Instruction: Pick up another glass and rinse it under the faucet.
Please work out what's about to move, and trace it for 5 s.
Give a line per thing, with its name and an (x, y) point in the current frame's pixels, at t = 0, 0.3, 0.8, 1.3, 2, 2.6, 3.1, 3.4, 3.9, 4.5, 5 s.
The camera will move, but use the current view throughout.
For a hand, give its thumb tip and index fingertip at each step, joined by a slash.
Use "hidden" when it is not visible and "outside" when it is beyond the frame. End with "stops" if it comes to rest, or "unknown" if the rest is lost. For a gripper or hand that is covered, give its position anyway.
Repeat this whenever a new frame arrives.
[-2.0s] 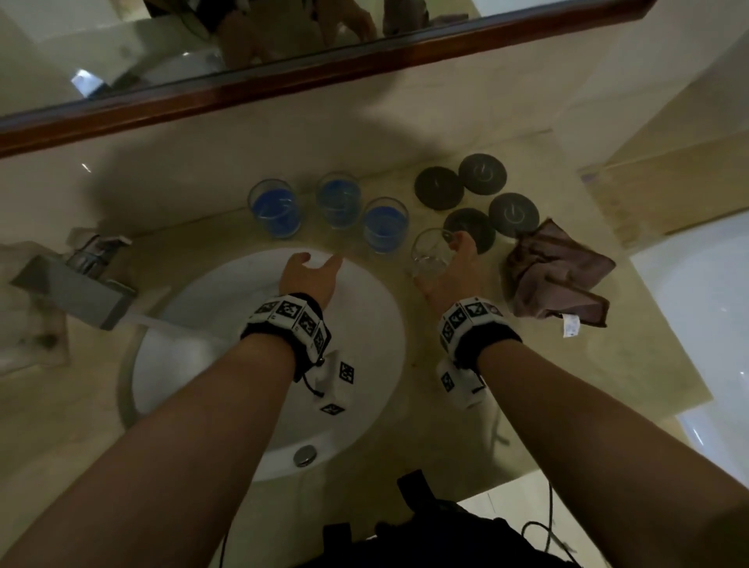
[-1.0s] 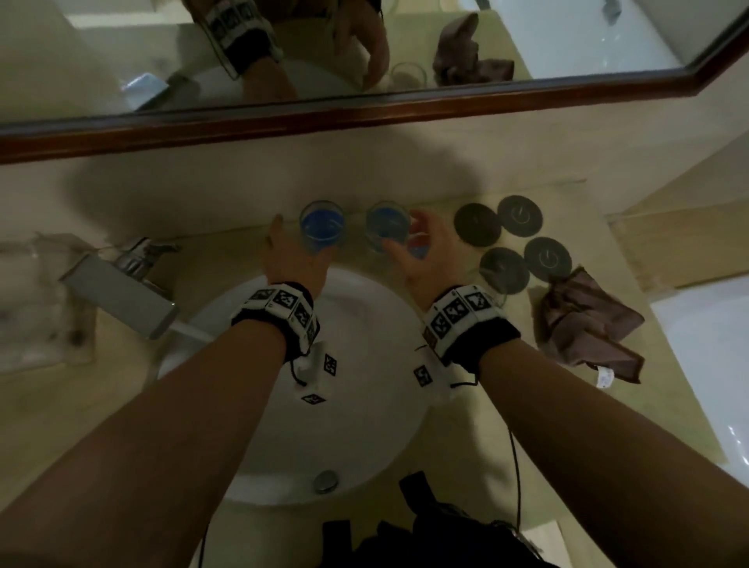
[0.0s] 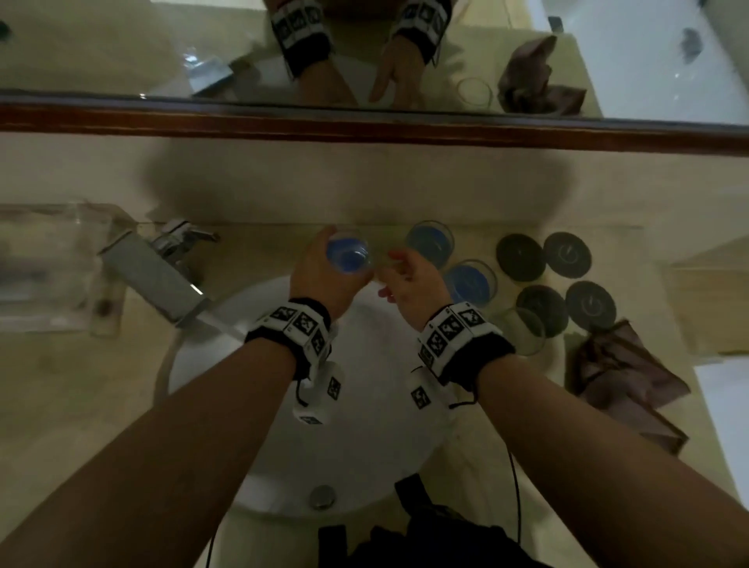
clear drinking glass: (348, 253) (311, 303) (247, 345) (235, 334) (237, 337) (242, 352) (239, 355) (238, 349) (241, 347) (241, 340) (241, 338)
left hand: (369, 267)/(334, 234) (334, 314)/(290, 279) (270, 351)/(229, 328) (252, 336)/(247, 344) (234, 340)/(230, 359) (238, 357)/(246, 344) (240, 357)/(250, 348) (245, 361)/(236, 356) (246, 349)/(243, 351) (235, 333)/(233, 331) (233, 335)/(229, 330)
right hand: (380, 264)/(386, 253) (344, 297)/(351, 288) (270, 331)/(266, 346) (256, 320)/(259, 336) (240, 307)/(249, 328) (259, 323)/(236, 342) (252, 340)/(242, 337) (258, 336)/(251, 338) (247, 326)/(250, 329) (252, 329)/(250, 318) (250, 316)/(249, 321)

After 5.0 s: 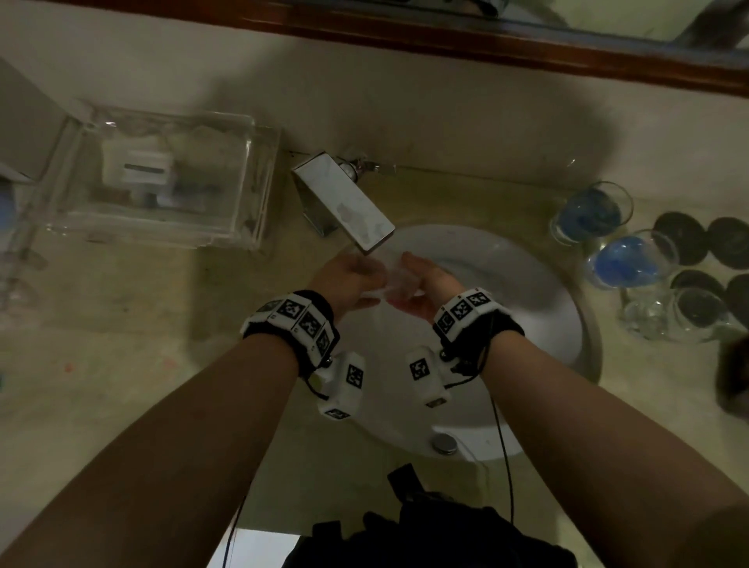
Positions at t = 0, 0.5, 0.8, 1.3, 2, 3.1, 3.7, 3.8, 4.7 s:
left hand: (391, 273)/(386, 268) (389, 265)/(394, 260) (379, 262)/(385, 258) (375, 262)/(379, 258) (386, 278)/(384, 268) (372, 266)/(377, 263) (389, 271)/(385, 262) (380, 261)/(384, 260) (390, 266)/(384, 271)
right hand: (400, 258)/(397, 263) (395, 249)/(383, 264) (395, 248)/(390, 259) (391, 259)/(389, 254) (399, 249)/(388, 258) (385, 270)/(389, 258) (404, 242)/(394, 259) (397, 264)/(395, 253) (394, 269)/(394, 267)

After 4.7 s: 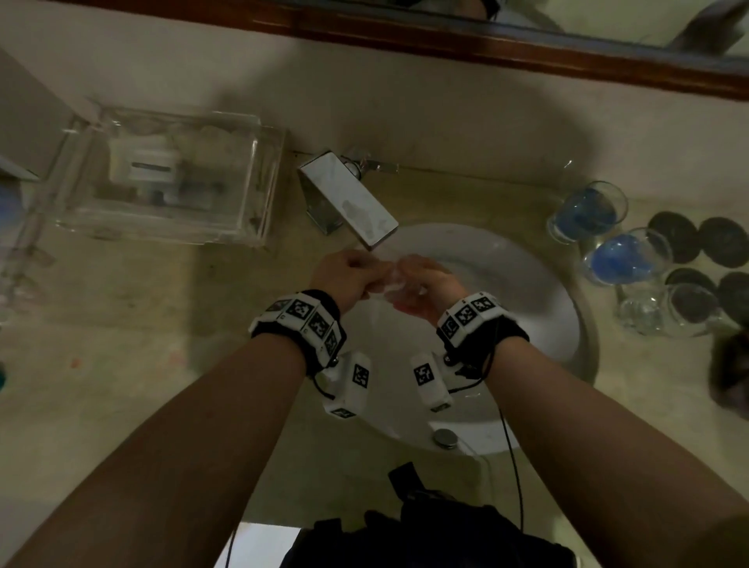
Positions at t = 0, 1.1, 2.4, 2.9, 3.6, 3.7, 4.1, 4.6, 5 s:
clear drinking glass: (392, 279) (386, 273) (365, 283) (360, 284) stops
left hand: (393, 263)/(387, 267) (406, 277)/(382, 245) (368, 269)/(366, 259) (356, 258)/(365, 259) (358, 257)/(360, 258) (350, 254)/(359, 256) (344, 263)/(357, 263) (348, 252)/(364, 260) (344, 250)/(362, 257)
right hand: (397, 266)/(396, 264) (406, 254)/(384, 277) (389, 266)/(378, 273) (364, 286)/(360, 277) (366, 259)/(360, 266) (367, 267)/(357, 270) (354, 281)/(350, 274) (364, 289)/(361, 284) (368, 270)/(366, 268)

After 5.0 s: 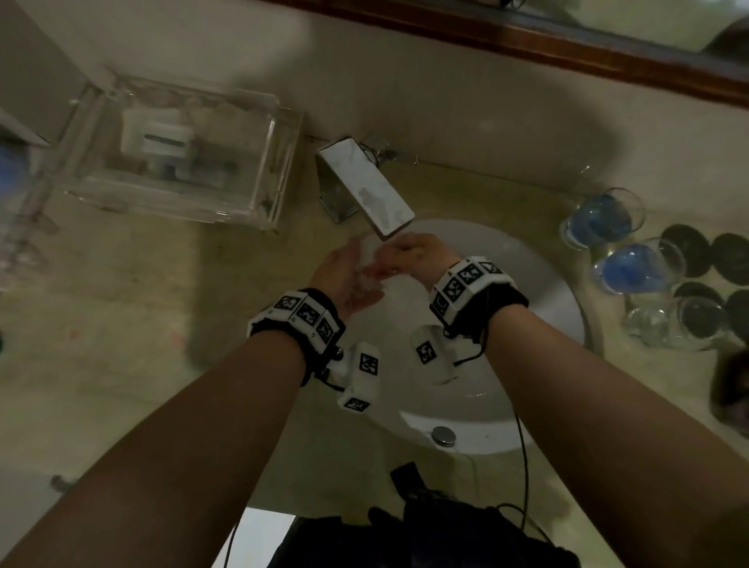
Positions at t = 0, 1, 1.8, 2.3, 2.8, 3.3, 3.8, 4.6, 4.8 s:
left hand: (355, 239)/(372, 248) (380, 252)/(376, 249) (380, 256)/(381, 252) (372, 251)/(381, 263) (367, 241)/(382, 264) (382, 244)/(374, 254) (350, 245)/(370, 262) (369, 249)/(370, 249) (370, 253)/(372, 248)
right hand: (378, 261)/(376, 258) (383, 247)/(387, 260) (386, 272)/(391, 276) (386, 272)/(388, 279) (376, 285)/(382, 284) (373, 294)/(366, 291) (369, 292)/(363, 286) (387, 256)/(391, 260) (380, 251)/(385, 260)

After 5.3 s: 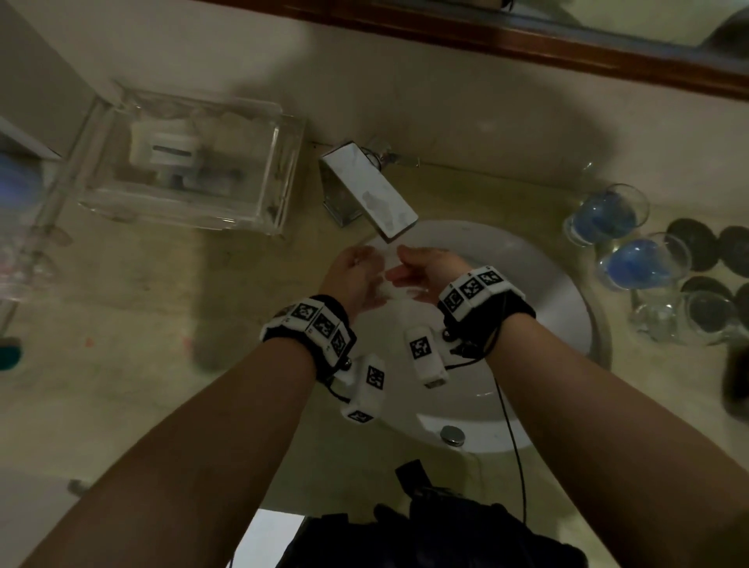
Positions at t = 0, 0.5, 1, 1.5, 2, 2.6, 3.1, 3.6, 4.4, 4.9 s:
left hand: (381, 257)/(382, 254) (384, 252)/(385, 256) (396, 261)/(391, 252) (385, 251)/(387, 252) (380, 252)/(385, 258) (392, 258)/(383, 249) (381, 245)/(385, 249) (385, 256)/(380, 254) (381, 244)/(382, 267) (383, 242)/(378, 256)
right hand: (395, 251)/(396, 262) (399, 256)/(403, 263) (416, 239)/(408, 262) (412, 242)/(412, 260) (410, 250)/(408, 260) (405, 246)/(402, 262) (396, 263)/(400, 263) (394, 259)/(398, 268) (383, 287)/(382, 287) (376, 275)/(374, 269)

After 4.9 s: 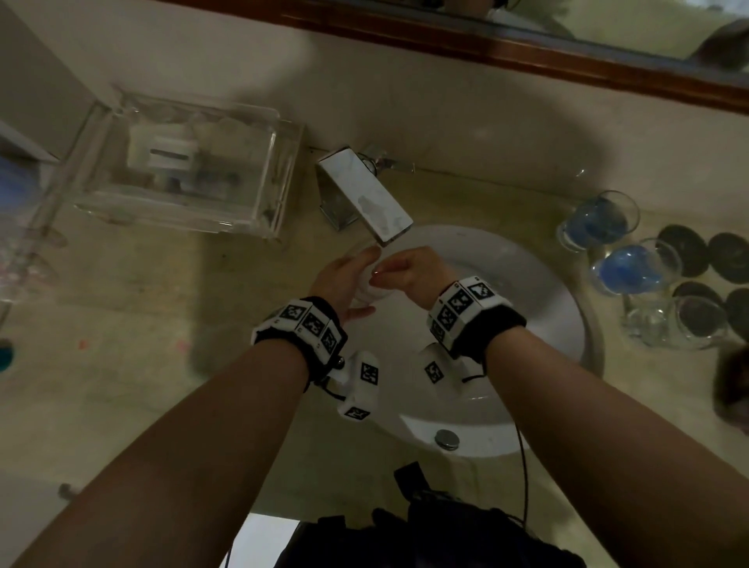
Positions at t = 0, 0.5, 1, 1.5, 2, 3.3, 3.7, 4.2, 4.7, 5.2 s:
clear drinking glass: (369, 281) (366, 280) (367, 280) (371, 278) (380, 270) (376, 277) (381, 278) (369, 278) (355, 279) (350, 289)
left hand: (378, 245)/(374, 259) (357, 255)/(363, 257) (360, 262)/(361, 261) (370, 257)/(375, 262) (392, 267)/(373, 242) (382, 253)/(382, 261) (381, 246)/(386, 254) (389, 258)/(382, 263) (370, 244)/(367, 268) (374, 264)/(362, 271)
right hand: (371, 278)/(370, 273) (371, 278)/(366, 269) (381, 275)/(385, 275) (390, 253)/(390, 259) (410, 246)/(407, 256) (397, 261)/(401, 266) (402, 261)/(407, 262) (421, 240)/(412, 240) (417, 184)/(413, 164) (411, 216)/(412, 190)

